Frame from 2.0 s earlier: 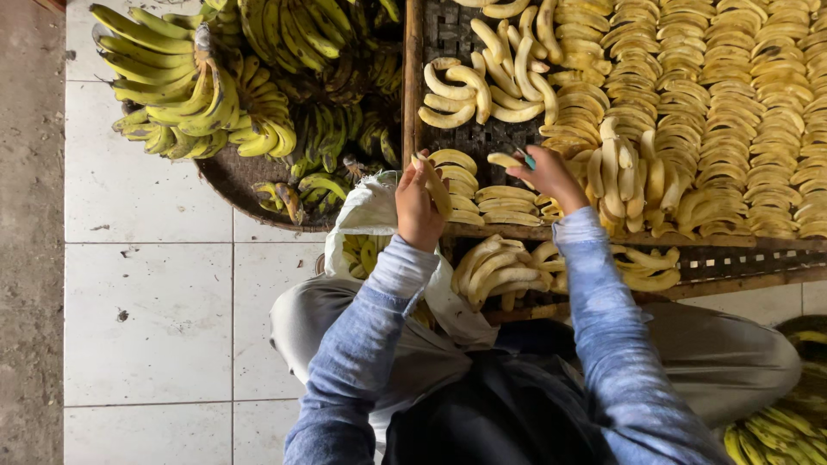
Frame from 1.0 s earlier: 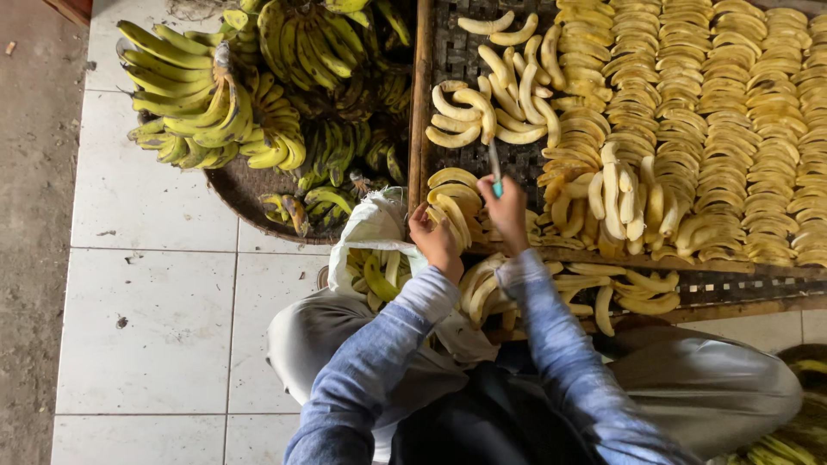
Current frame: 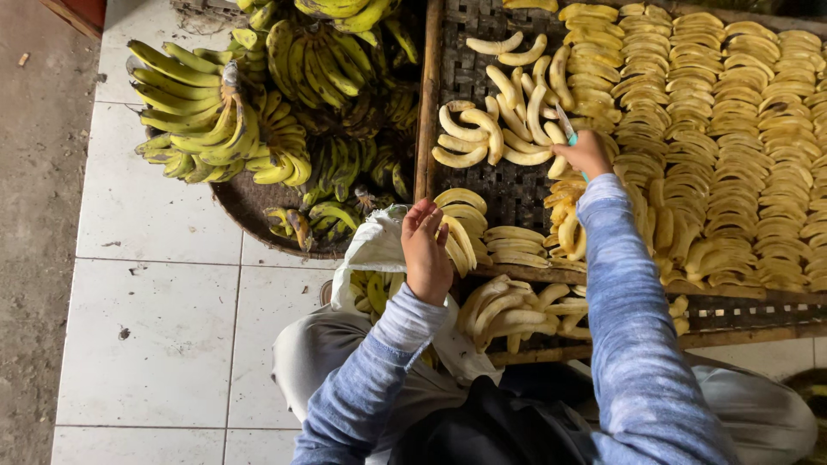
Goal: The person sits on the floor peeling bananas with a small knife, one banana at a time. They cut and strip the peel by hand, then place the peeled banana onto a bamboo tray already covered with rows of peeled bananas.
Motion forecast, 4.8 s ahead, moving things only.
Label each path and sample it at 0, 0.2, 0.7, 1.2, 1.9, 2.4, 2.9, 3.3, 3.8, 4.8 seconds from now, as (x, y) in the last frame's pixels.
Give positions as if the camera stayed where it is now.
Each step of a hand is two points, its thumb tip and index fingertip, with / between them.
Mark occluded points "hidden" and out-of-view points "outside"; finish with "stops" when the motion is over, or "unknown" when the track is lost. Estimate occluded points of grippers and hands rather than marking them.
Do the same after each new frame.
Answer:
small knife with teal handle: (570, 134) (579, 137) (541, 119) (562, 141) (477, 281) (474, 276) hidden hidden hidden (569, 199)
peeled banana: (558, 146) (564, 142) (591, 110) stops
peeled banana: hidden hidden hidden (529, 136) (430, 234) (435, 241) (448, 247) (460, 244) (475, 249) (475, 244)
left hand: (432, 213)/(423, 204) (434, 212)/(426, 203) (427, 208)/(425, 200) (462, 203)/(461, 193) (387, 197)/(410, 180) (391, 198)/(412, 184) (411, 200)/(431, 188) (428, 199)/(449, 190) (457, 205)/(480, 199) (468, 210)/(473, 201)
right hand: (545, 147)/(558, 148) (548, 143)/(562, 136) (512, 120)/(540, 96) (534, 143)/(537, 133) (484, 297)/(475, 261) (482, 295)/(474, 259) (476, 279)/(476, 246) (477, 259)/(476, 228) (487, 242)/(486, 214) (539, 205)/(535, 187)

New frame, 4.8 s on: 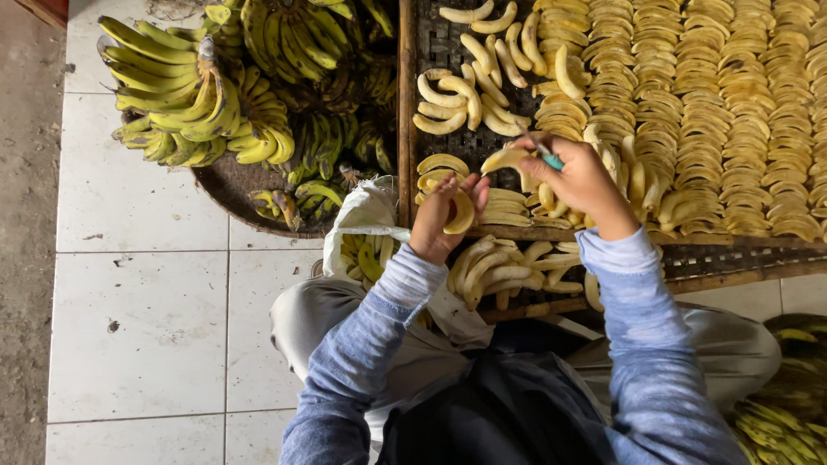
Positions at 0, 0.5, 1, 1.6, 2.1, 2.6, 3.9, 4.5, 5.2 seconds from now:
small knife with teal handle: (548, 156) (508, 167) (505, 165) (479, 179) (504, 151) (510, 154) (501, 96) (480, 213) (468, 240)
peeled banana: (461, 211) (442, 201) (444, 201) (451, 186) (494, 166) (499, 170) stops
peeled banana: (467, 93) (467, 93) (467, 93) (467, 93) (467, 93) (467, 93) (479, 98) (446, 203) (425, 194)
left hand: (453, 180)/(457, 172) (425, 168)/(422, 155) (431, 171)/(426, 157) (424, 173)/(432, 162) (424, 172)/(418, 163) (430, 176)/(426, 166) (424, 170)/(427, 163) (410, 154)/(422, 138) (371, 154)/(393, 146)
right hand: (520, 164)/(515, 147) (485, 173)/(487, 169) (484, 178)/(487, 173) (464, 198)/(454, 179) (481, 166)/(479, 163) (488, 170)/(484, 164) (471, 78)/(482, 84) (476, 225)/(468, 201) (473, 249)/(469, 217)

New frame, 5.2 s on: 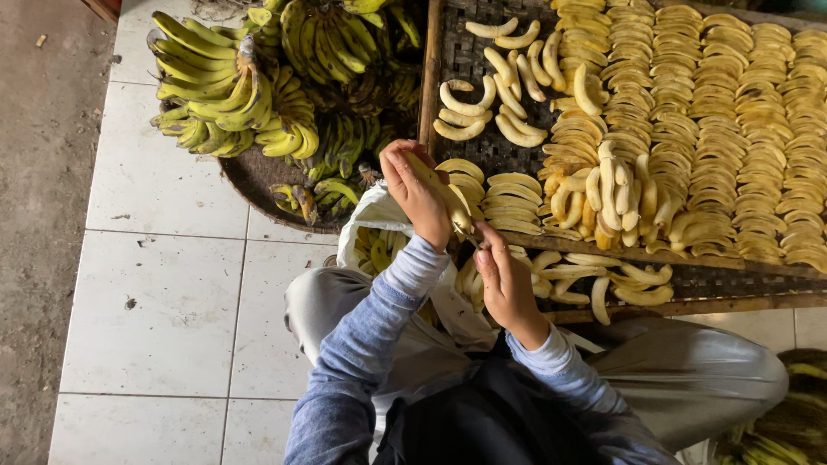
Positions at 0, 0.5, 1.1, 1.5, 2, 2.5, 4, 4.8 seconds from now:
small knife with teal handle: (477, 242) (488, 214) (501, 182) (509, 161) (494, 206) (520, 149) (483, 179) (523, 149)
peeled banana: (439, 191) (465, 207) (480, 215) (476, 209) (456, 213) (441, 205) (459, 171) (509, 152)
left hand: (390, 151)/(412, 145) (431, 159)/(449, 159) (470, 174)/(479, 180) (455, 162)/(491, 151) (459, 174)/(479, 165) (416, 168)/(433, 163) (441, 164)/(417, 151) (433, 168)/(423, 158)
right hand: (482, 250)/(480, 220) (485, 233)/(484, 203) (493, 205)/(494, 180) (511, 166)/(527, 125) (481, 216)/(469, 198) (500, 167)/(497, 156) (465, 196)/(464, 187) (512, 149)/(511, 143)

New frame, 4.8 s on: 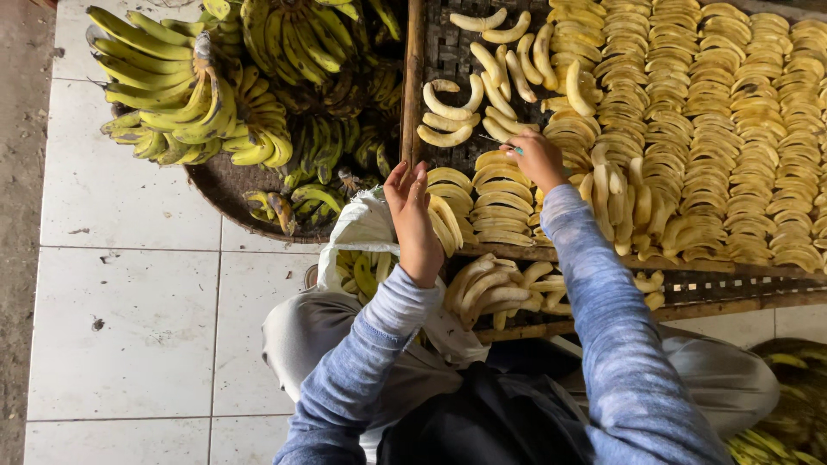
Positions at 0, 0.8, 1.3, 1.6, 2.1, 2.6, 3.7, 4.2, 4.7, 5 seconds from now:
small knife with teal handle: (512, 149) (465, 203) (466, 145) (491, 145) (475, 144) (470, 145) (528, 272) (550, 264) (578, 260) (580, 264)
peeled banana slice: (447, 221) (448, 214) (448, 162) (455, 162) (451, 159) hidden (441, 175) stops
left hand: (418, 177)/(406, 164) (396, 161)/(392, 148) (397, 159)/(394, 147) (400, 160)/(400, 150) (402, 161)/(403, 150) (422, 167)/(426, 158) (408, 195)/(383, 169) (423, 205)/(412, 185) (436, 224)/(442, 209) (479, 209)/(477, 192)
right hand: (499, 149)/(499, 142) (447, 212)/(458, 189) (445, 154)/(445, 147) (470, 154)/(475, 147) (453, 150)/(461, 145) (456, 140)/(466, 134) (512, 267)/(525, 263) (540, 253)/(538, 253) (566, 249)/(561, 250) (570, 256)/(565, 254)

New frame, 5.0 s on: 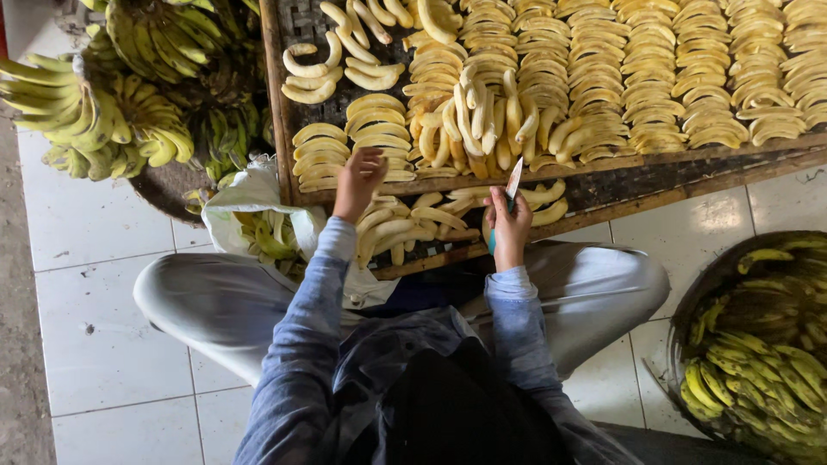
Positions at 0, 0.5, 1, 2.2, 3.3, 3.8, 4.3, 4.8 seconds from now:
small knife with teal handle: (509, 196) (517, 196) (410, 117) (336, 149) hidden hidden hidden (319, 141)
peeled banana: (309, 94) (309, 94) (309, 94) (326, 135) (292, 132) (328, 137) (333, 137) (322, 149)
left hand: (389, 161)/(384, 146) (451, 189)/(458, 171) (272, 84)/(240, 60) (302, 100)/(322, 106) (256, 100)/(274, 96) (305, 108)/(314, 107) (322, 105)/(334, 91) (324, 103)/(344, 89)
right hand: (496, 190)/(494, 190) (499, 190)/(498, 191) (394, 118)/(399, 114) (327, 151)/(323, 131) (330, 167)/(320, 137) (327, 148)/(308, 117) (338, 121)/(327, 95) (314, 143)/(295, 131)

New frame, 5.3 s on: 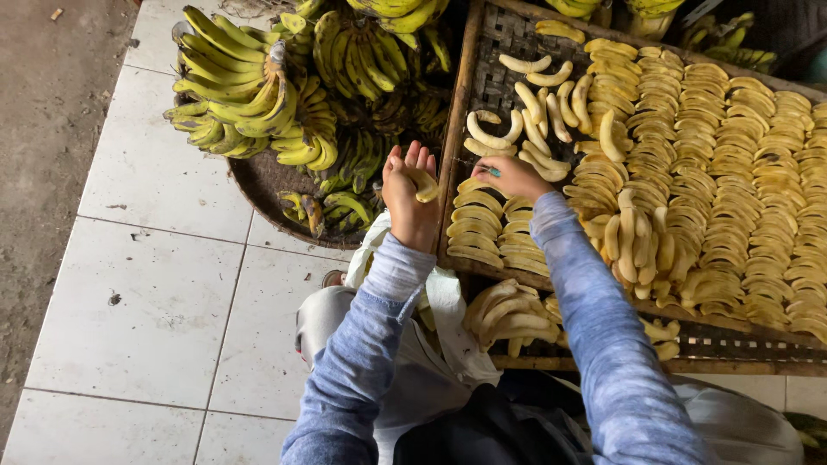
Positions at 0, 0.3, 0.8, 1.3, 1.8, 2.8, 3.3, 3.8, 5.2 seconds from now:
small knife with teal handle: (490, 169) (484, 170) (488, 165) (493, 152) (490, 164) (521, 177) (499, 262) (489, 239) hidden
peeled banana: (424, 185) (432, 190) (438, 190) (477, 162) (481, 176) hidden hidden hidden hidden
peeled banana: (485, 137) (485, 137) (485, 137) (485, 137) (485, 137) (493, 149) (483, 190) (458, 189) (475, 207)
left hand: (392, 157)/(396, 144) (401, 161)/(409, 150) (414, 159)/(418, 152) (445, 149)/(412, 139) (419, 145)/(396, 135) (459, 156)/(470, 164) (431, 178)/(467, 142) (418, 144)/(438, 143) (458, 168)/(472, 172)
right hand: (469, 177)/(471, 175) (467, 175)/(470, 170) (468, 164)/(469, 160) (475, 162)/(478, 151) (473, 168)/(472, 165) (516, 153)/(489, 158) (509, 211)/(499, 203) (496, 252)/(491, 219) (486, 208)/(492, 181)

